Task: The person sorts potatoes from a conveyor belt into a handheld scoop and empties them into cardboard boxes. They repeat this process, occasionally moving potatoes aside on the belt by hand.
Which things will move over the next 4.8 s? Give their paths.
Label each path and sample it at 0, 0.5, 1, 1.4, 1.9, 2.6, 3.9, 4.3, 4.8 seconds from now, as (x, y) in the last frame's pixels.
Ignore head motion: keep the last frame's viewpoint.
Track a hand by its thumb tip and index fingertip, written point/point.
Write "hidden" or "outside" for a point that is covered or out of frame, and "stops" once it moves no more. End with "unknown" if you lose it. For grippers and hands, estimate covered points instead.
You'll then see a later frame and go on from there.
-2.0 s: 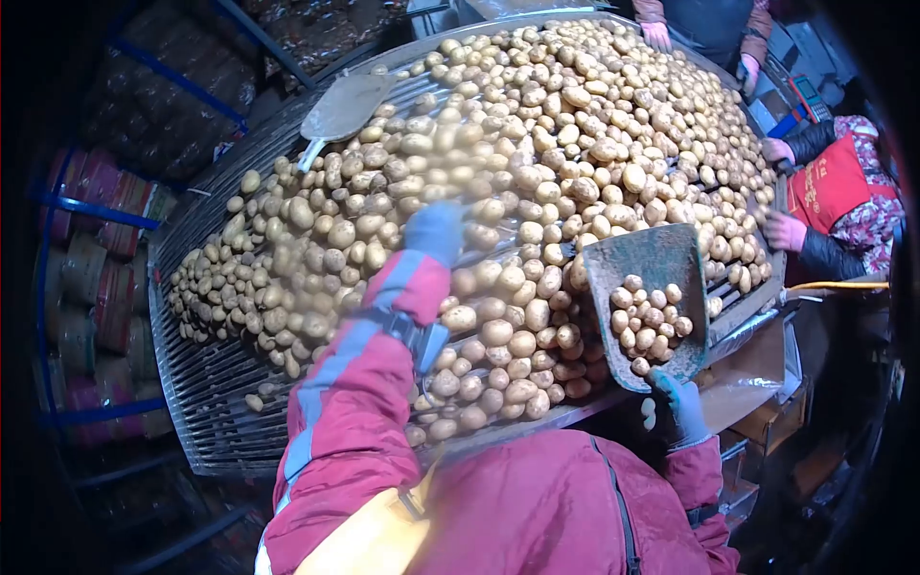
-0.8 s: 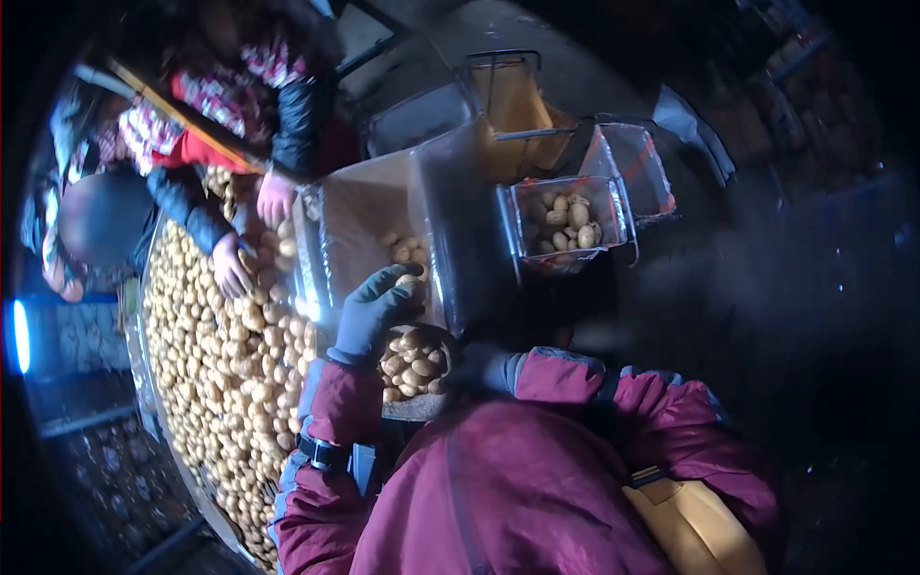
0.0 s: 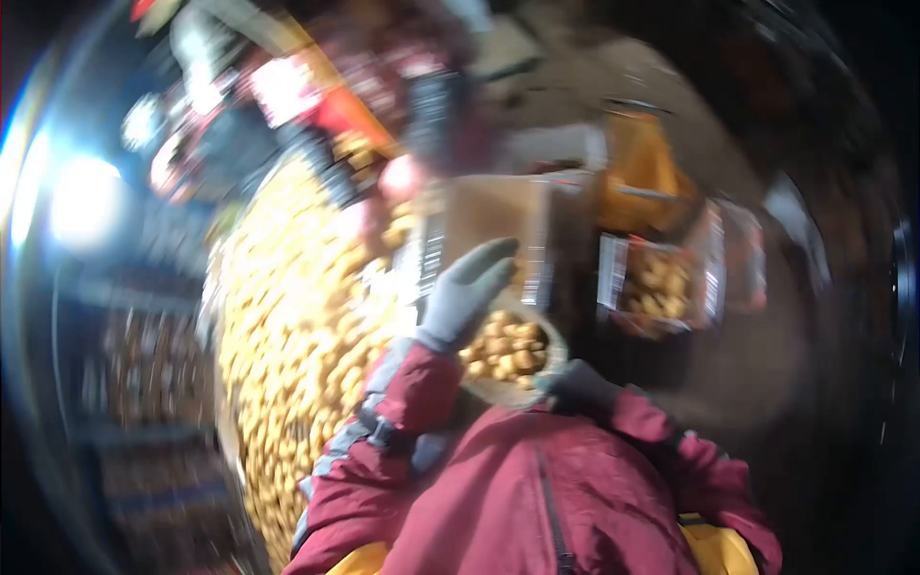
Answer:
green scoop with small potatoes: (510, 354) (366, 351) (328, 342) (302, 331) (298, 339) (300, 345) (318, 352) (319, 352) (340, 347)
large blemished potato: hidden hidden hidden hidden hidden hidden (254, 399) (261, 426) (268, 386)
left hand: (509, 268)/(511, 244) (298, 426)/(281, 426) (256, 416)/(248, 418) (270, 373)/(256, 368) (277, 381)/(265, 378) (274, 425)/(264, 427) (248, 401)/(246, 385) (245, 413)/(258, 410) (250, 375)/(267, 365)
right hand: (547, 402)/(538, 390) (402, 375)/(420, 382) (349, 365)/(361, 371) (317, 351)/(331, 358) (314, 358)/(327, 366) (319, 365)/(331, 371) (338, 375)/(349, 384) (340, 375)/(352, 382) (364, 375)/(377, 383)

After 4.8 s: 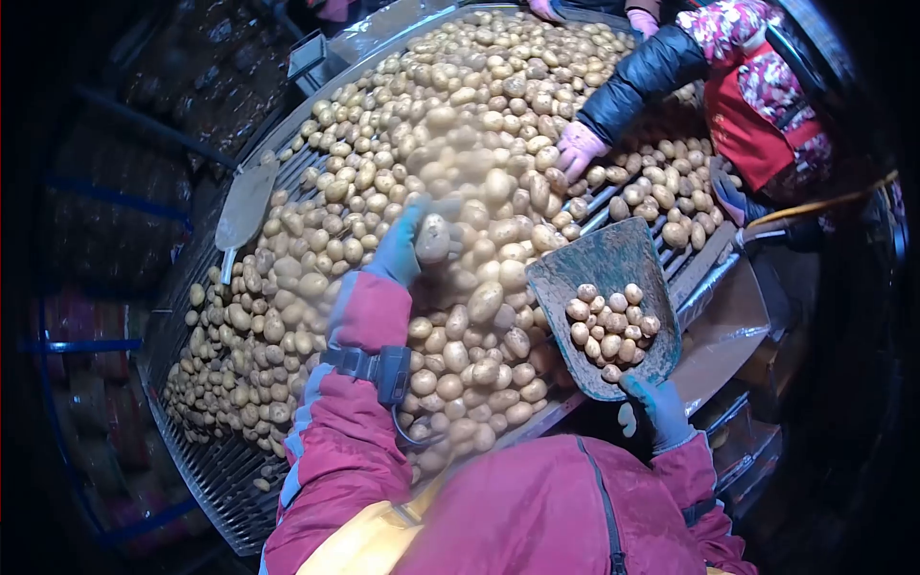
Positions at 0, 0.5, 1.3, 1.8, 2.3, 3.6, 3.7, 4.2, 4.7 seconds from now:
green scoop with small potatoes: (605, 308) (645, 338) (648, 336) (672, 370) (662, 414) (682, 441) (689, 448) (679, 442) (652, 377)
large blemished potato: (433, 239) (435, 241) (438, 245) (605, 311) (709, 377) (763, 413) (777, 424) hidden hidden
left hand: (421, 200)/(455, 209) (429, 237)/(431, 235) (448, 206)/(461, 198) (608, 263)/(631, 272) (725, 372)/(722, 358) (767, 426)/(765, 400) (782, 432)/(782, 412) (781, 432)/(782, 421) (515, 373)/(518, 359)
right hand: (627, 377)/(622, 390) (656, 402)/(649, 430) (659, 398)/(651, 421) (675, 423)/(664, 436) (662, 458)/(657, 468) (682, 469)/(672, 462) (686, 476)/(672, 474) (667, 473)/(664, 467) (659, 428)/(652, 437)

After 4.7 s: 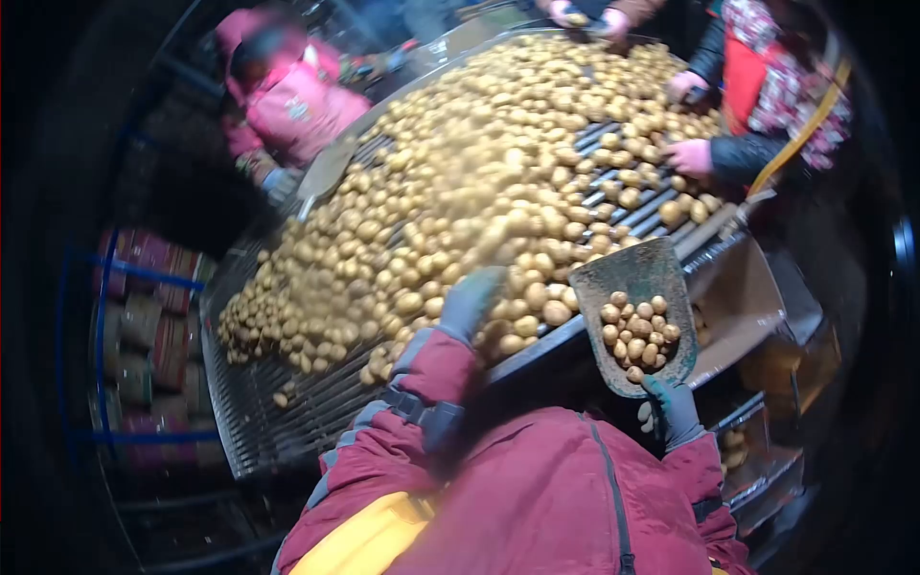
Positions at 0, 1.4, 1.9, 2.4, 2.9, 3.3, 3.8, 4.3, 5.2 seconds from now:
green scoop with small potatoes: (635, 316) (482, 247) (480, 248) (477, 270) (486, 282) (459, 286) (449, 289) (450, 293) (456, 300)
left hand: (494, 274)/(504, 273) (383, 255)/(370, 244) (442, 284)/(436, 276) (368, 296)/(363, 282) (382, 297)/(380, 286) (374, 272)/(379, 255) (389, 374)/(387, 364) (378, 369)/(374, 358) (393, 350)/(387, 336)
right hand: (644, 375)/(639, 391) (500, 290)/(502, 301) (503, 294)/(504, 309) (511, 308)/(512, 323) (523, 323)/(528, 327) (497, 319)/(504, 330) (486, 322)/(495, 335) (488, 329)/(487, 341) (492, 337)/(497, 349)

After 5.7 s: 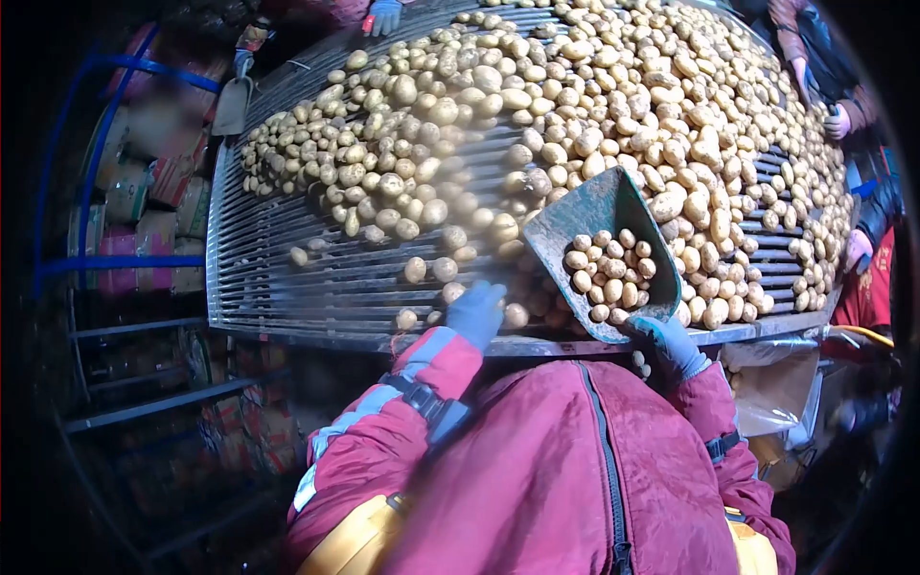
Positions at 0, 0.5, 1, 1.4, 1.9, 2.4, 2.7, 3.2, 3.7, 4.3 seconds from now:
green scoop with small potatoes: (607, 254) (581, 245) (600, 225) (581, 210) (582, 228) (571, 222) (576, 222) (587, 231) (578, 229) (570, 229)
left hand: (501, 309)/(501, 291) (519, 237)/(513, 204) (440, 174)/(411, 149) (423, 189)/(421, 181) (421, 140)/(409, 131) (397, 156)/(423, 158) (415, 157)/(426, 169) (452, 153)/(448, 139) (456, 152)/(452, 143) (436, 171)/(444, 161)
right hand: (633, 319)/(628, 331) (613, 312)/(612, 319) (624, 291)/(621, 299) (608, 274)/(605, 289) (607, 290)/(603, 305) (601, 285)/(594, 300) (605, 284)/(597, 296) (613, 291)/(608, 307) (605, 290)/(598, 299) (600, 290)/(594, 301)

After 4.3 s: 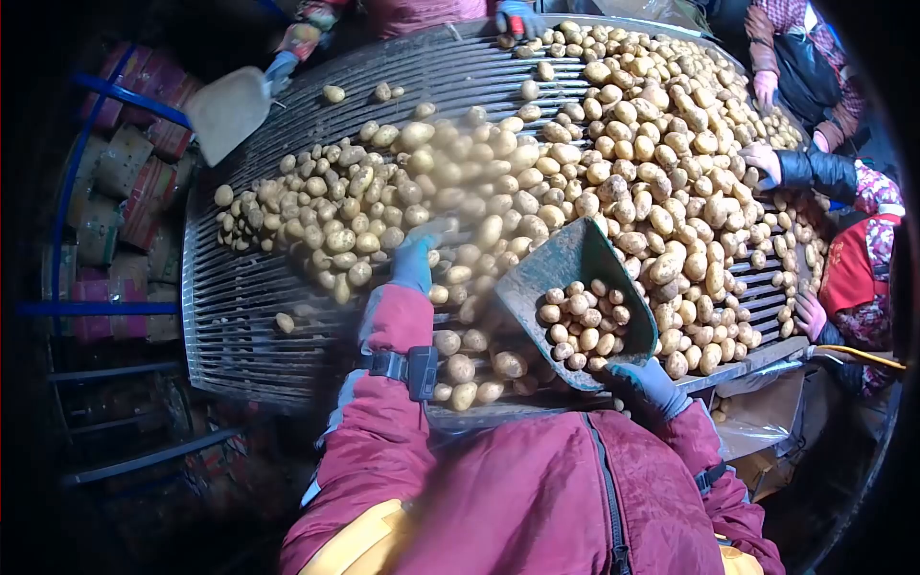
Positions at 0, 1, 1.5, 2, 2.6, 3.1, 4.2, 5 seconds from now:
green scoop with small potatoes: (579, 303) (603, 309) (596, 300) (617, 295) (620, 297) (615, 293) (581, 289) (570, 292)
small round potato: hidden hidden (592, 270) (616, 264) (614, 271) (607, 267) (569, 264) (559, 269)
left hand: (434, 239)/(441, 227) (470, 219)/(462, 206) (496, 190)/(481, 168) (529, 231)/(518, 197) (406, 209)/(378, 185) (428, 262)/(415, 240) (388, 315)/(386, 312) (319, 251)/(316, 241)
right hand: (611, 363)/(604, 371) (626, 375)/(620, 383) (621, 366)/(615, 373) (637, 362)/(631, 380) (633, 361)/(628, 374) (632, 359)/(627, 371) (609, 350)/(606, 364) (597, 351)/(594, 362)

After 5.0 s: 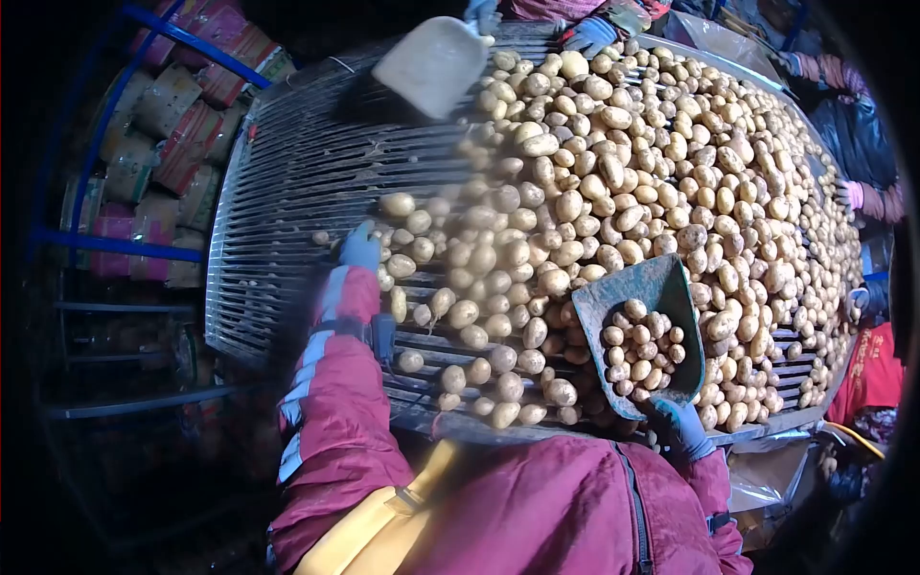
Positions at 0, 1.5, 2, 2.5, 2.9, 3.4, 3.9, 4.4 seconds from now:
green scoop with small potatoes: (640, 335) (623, 345) stops
small round potato: (634, 309) (615, 320) (613, 322) (612, 321) stops
left hand: (375, 233)/(373, 222) (501, 287)/(484, 258) (418, 259)/(416, 247) (423, 261)/(416, 254) (549, 323)/(551, 300) (404, 280)/(408, 273) (453, 266)/(454, 248) (443, 226)/(446, 212)

